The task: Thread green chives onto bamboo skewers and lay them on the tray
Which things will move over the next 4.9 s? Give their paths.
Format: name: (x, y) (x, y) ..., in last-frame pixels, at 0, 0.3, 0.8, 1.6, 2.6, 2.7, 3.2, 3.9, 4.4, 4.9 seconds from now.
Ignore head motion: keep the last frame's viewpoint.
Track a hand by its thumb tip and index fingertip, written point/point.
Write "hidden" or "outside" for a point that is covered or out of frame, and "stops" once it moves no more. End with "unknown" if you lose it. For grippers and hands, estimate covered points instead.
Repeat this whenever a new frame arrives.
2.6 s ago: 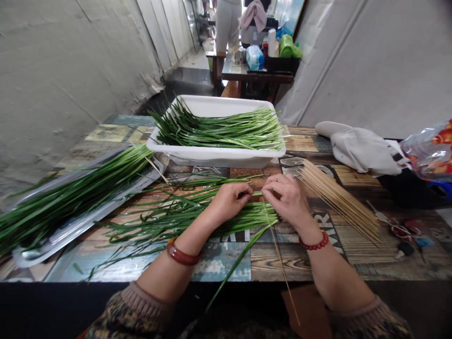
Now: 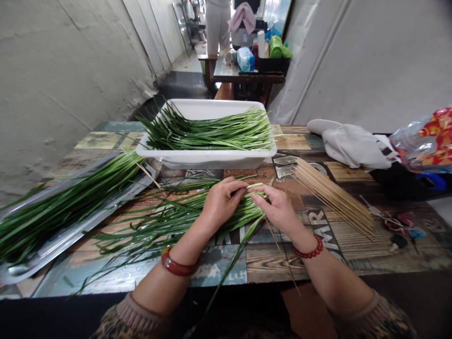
bamboo skewer threaded with green chives: (233, 218) (233, 218) (234, 218) (233, 220) (232, 218) (233, 217) (204, 208) hidden hidden (174, 330)
left hand: (244, 190)/(250, 188) (243, 189)/(250, 188) (243, 190)/(250, 190) (244, 193)/(249, 195) (247, 197)/(250, 193) (247, 199)/(248, 197) (224, 179)/(217, 177) unknown
right hand: (253, 196)/(247, 193) (253, 195)/(246, 192) (252, 196)/(246, 194) (251, 197)/(248, 197) (265, 185)/(255, 186) (271, 181)/(257, 181) (253, 194)/(247, 193) unknown

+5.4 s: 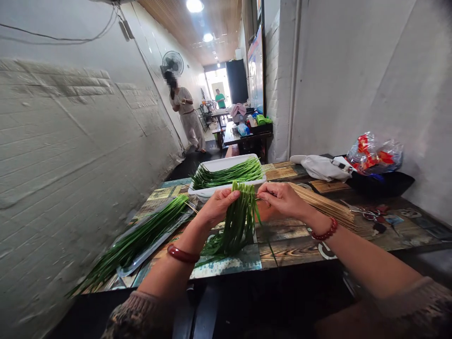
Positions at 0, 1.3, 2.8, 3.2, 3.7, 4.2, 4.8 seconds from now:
bamboo skewer threaded with green chives: (240, 218) (230, 220) (224, 217) stops
left hand: (241, 194)/(246, 199) (236, 194)/(239, 193) (219, 192)/(226, 192) (224, 193)/(230, 191) (230, 193)/(233, 194) (218, 189)/(224, 194) (230, 192)/(234, 190)
right hand: (260, 194)/(261, 202) (239, 187)/(240, 190) (240, 189)/(242, 195) (241, 188)/(242, 194) (243, 188)/(245, 195) stops

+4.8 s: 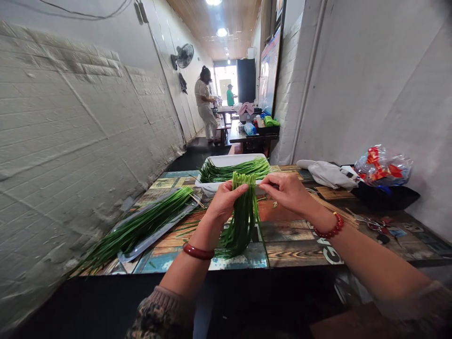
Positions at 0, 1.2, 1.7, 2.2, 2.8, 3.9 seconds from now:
bamboo skewer threaded with green chives: (242, 213) (245, 215) (246, 216) (245, 216) (247, 217) (249, 219)
left hand: (249, 187)/(250, 185) (247, 189)/(248, 192) (242, 187)/(245, 190) (249, 192)/(251, 196) (250, 192)/(254, 193) (260, 198)/(258, 202)

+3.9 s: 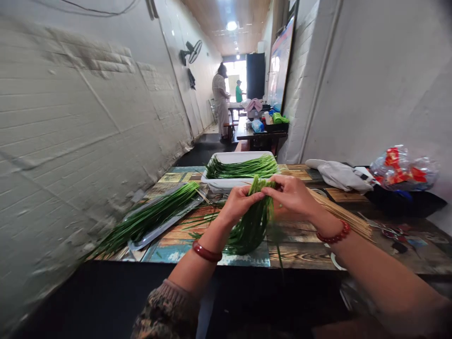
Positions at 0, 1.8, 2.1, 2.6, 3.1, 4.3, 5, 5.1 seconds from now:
bamboo skewer threaded with green chives: (254, 217) (231, 181) (210, 180) (156, 166) (161, 203) (157, 210) stops
left hand: (267, 195)/(264, 200) (249, 192)/(200, 162) (234, 195)/(180, 168) (143, 194)/(137, 170) (163, 206)/(160, 191) (182, 212)/(178, 201) (188, 189)/(184, 189) (188, 189)/(185, 188)
right hand: (263, 189)/(269, 194) (264, 167)/(258, 172) (246, 169)/(240, 175) (205, 181)/(203, 179) (199, 203)/(196, 202) (256, 204)/(253, 203) (266, 210)/(264, 209) (266, 211)/(265, 209)

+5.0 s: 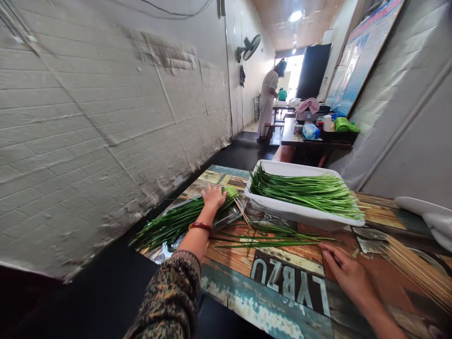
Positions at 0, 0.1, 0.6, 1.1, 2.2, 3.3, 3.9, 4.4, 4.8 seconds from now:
left hand: (227, 193)/(223, 190) (228, 193)/(224, 191) (225, 192)/(221, 187) (232, 203)/(231, 191) (267, 222)/(268, 224) (315, 195)/(314, 186) (315, 194)/(316, 192) (314, 204)/(323, 190) (316, 199)/(318, 195)
right hand: (325, 253)/(320, 248) (326, 254)/(321, 249) (329, 257)/(327, 253) (326, 251)/(322, 249) (326, 247)/(318, 243) (322, 240)/(316, 239) stops

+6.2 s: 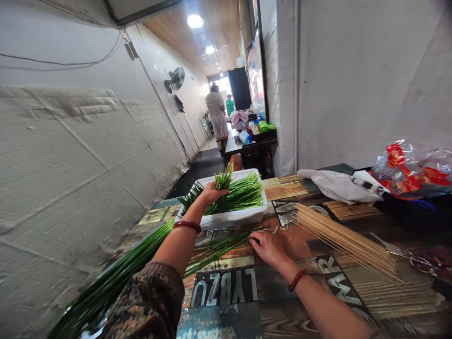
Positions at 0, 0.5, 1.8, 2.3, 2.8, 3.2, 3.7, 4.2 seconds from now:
handful of loose green chives: (210, 190) hidden (201, 247) (207, 249) (206, 246) (205, 244) (204, 245) (198, 249)
right hand: (252, 240)/(249, 242) (252, 241)/(249, 243) (270, 217)/(265, 218) (277, 215)/(274, 212) (266, 224)/(266, 214) (269, 221)/(266, 216) (293, 225)/(291, 221) (307, 234)/(310, 236)

